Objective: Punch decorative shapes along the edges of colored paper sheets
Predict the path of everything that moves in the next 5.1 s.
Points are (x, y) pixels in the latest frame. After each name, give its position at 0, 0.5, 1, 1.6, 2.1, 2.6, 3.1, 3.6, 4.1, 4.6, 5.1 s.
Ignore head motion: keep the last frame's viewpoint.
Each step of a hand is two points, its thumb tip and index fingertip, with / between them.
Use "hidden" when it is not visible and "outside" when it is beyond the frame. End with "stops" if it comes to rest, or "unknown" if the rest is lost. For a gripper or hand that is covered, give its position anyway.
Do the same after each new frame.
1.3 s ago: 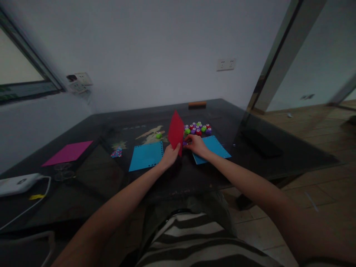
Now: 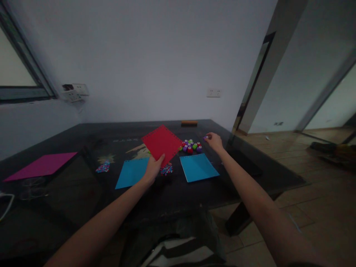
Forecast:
red paper sheet: (162, 144) (166, 146) (166, 148) (181, 152) (188, 155) (198, 161) (199, 165) stops
purple craft punch: (206, 138) (204, 144) hidden hidden hidden hidden hidden (199, 149) stops
left hand: (166, 153)/(166, 152) (168, 156)/(168, 157) (170, 157)/(170, 158) (174, 161)/(173, 162) (178, 161)/(180, 164) (179, 169)/(182, 166) (184, 177)/(188, 169) (185, 179)/(189, 171) (186, 180)/(190, 172) (190, 184)/(191, 173) (188, 182)/(191, 174)
right hand: (204, 136)/(206, 134) (202, 144)/(204, 142) unknown

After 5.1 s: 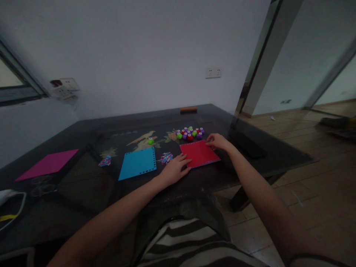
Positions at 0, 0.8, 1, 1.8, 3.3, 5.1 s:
blue paper sheet with punched edges: (139, 162) (139, 162) (139, 162) (137, 164) (161, 140) (171, 125)
left hand: (190, 169)/(192, 161) (175, 152)/(180, 150) (148, 141)/(151, 142) (136, 157)/(136, 150) (160, 149)/(160, 152) (155, 138)/(156, 137)
right hand: (205, 146)/(207, 142) (207, 137)/(207, 139) (194, 135)/(196, 140) (151, 148)/(152, 145) (171, 143)/(170, 139) (173, 138)/(175, 137)

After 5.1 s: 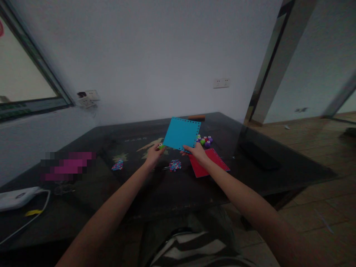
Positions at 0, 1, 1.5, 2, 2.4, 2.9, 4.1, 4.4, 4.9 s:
green craft punch: (161, 146) (171, 152) stops
left hand: (165, 145)/(165, 144) (174, 154)/(173, 150) (176, 155)/(175, 151) (175, 152)/(174, 151) stops

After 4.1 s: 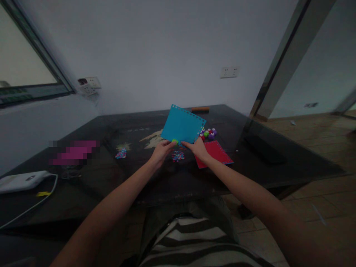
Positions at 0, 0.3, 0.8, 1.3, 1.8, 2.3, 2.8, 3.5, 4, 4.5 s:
green craft punch: (175, 142) (175, 142) (175, 141) (174, 142) (174, 141) (176, 141) (176, 143) (174, 150) (171, 150) (170, 146)
left hand: (177, 142)/(176, 143) (177, 143)/(176, 143) (177, 142)/(176, 144) (176, 142)/(175, 146) (176, 142)/(176, 145) (177, 142)/(177, 145) (179, 145)/(179, 146) (175, 150)/(176, 152) (173, 144)/(177, 149) (175, 149)/(172, 151)

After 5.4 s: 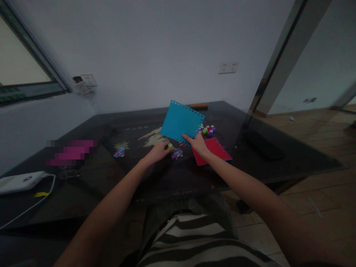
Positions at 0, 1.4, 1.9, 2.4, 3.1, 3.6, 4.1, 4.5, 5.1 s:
blue paper sheet with punched edges: (182, 122) (228, 117) (229, 117) (229, 117) (205, 136) (205, 141) (211, 146) (210, 149) (210, 151)
green craft punch: (170, 147) (191, 133) hidden hidden hidden hidden (189, 132) stops
left hand: (174, 148)/(172, 150) (193, 135)/(192, 131) unknown
right hand: (182, 135)/(183, 131) (234, 121)/(235, 118) (241, 119)/(238, 118) (240, 119)/(238, 119) (213, 133)/(212, 130) (214, 134)/(215, 131) (219, 140)/(218, 134) stops

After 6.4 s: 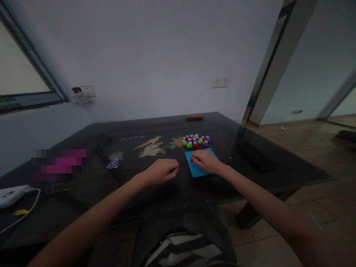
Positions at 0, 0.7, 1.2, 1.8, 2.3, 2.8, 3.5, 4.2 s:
left hand: (176, 171)/(176, 175) (174, 197)/(169, 202) stops
right hand: (193, 159)/(194, 163) (181, 197)/(185, 196) stops

